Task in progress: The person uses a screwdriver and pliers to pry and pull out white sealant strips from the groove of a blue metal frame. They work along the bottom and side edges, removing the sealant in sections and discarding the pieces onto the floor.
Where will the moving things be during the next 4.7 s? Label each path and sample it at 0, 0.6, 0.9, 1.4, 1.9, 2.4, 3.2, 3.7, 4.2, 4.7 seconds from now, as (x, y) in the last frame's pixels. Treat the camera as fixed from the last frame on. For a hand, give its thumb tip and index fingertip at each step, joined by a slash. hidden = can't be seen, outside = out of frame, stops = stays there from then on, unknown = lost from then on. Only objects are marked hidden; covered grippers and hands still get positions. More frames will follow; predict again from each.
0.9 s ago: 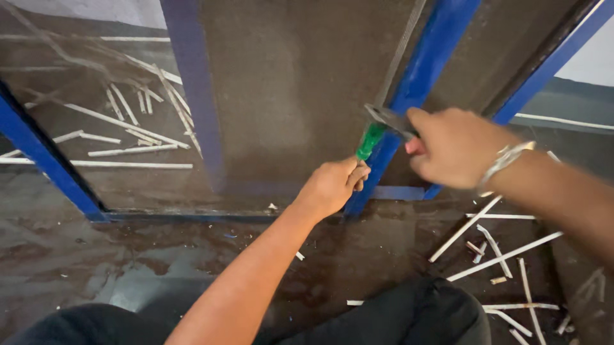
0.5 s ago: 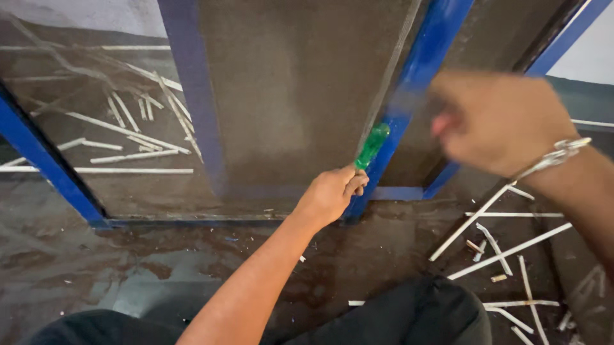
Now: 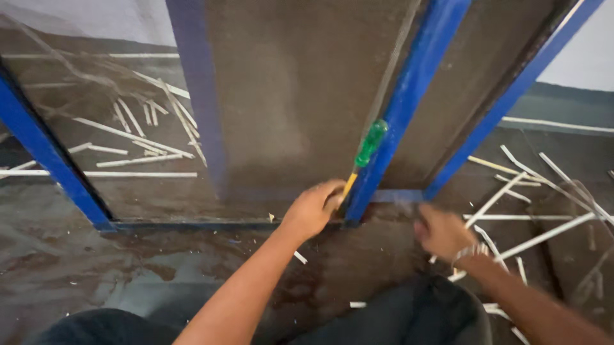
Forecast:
green-handled screwdriver with yellow shaft: (353, 176) (347, 164) (348, 168) (348, 176) (354, 223) (355, 290) (313, 275) (360, 284) (400, 248) (405, 242)
red-handled pliers: (420, 222) (418, 265) stops
left hand: (343, 196)/(346, 187) (295, 225)/(285, 206) (296, 228)/(284, 202) (298, 227)/(286, 213) (299, 229)/(286, 216) (298, 222)/(285, 211) (301, 228)/(286, 210) stops
right hand: (418, 221)/(425, 214) (350, 116)/(353, 99) (356, 126)/(361, 111) (357, 144)/(362, 129) (380, 245)/(387, 223) (357, 302)/(353, 282) (297, 317)/(297, 301) (369, 310)/(373, 294) (410, 269)/(414, 253) (442, 274)/(427, 241)

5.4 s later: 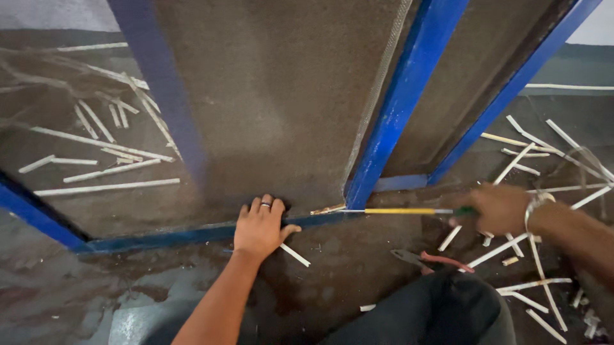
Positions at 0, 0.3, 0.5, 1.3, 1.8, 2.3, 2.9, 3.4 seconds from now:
green-handled screwdriver with yellow shaft: (418, 211) (406, 216) (403, 210) (395, 200) (399, 210) (387, 192) (400, 214) (396, 209)
short stained sealant strip: (328, 209) (328, 210) (326, 209) (325, 210) (327, 219) (319, 218) (321, 222) (314, 220)
right hand: (465, 224)/(448, 214) (428, 227)/(419, 211) (430, 217)/(425, 206) (406, 195)/(426, 197) (412, 199)/(441, 210) (392, 176)/(420, 180) (419, 196)/(430, 202) (415, 191)/(427, 197)

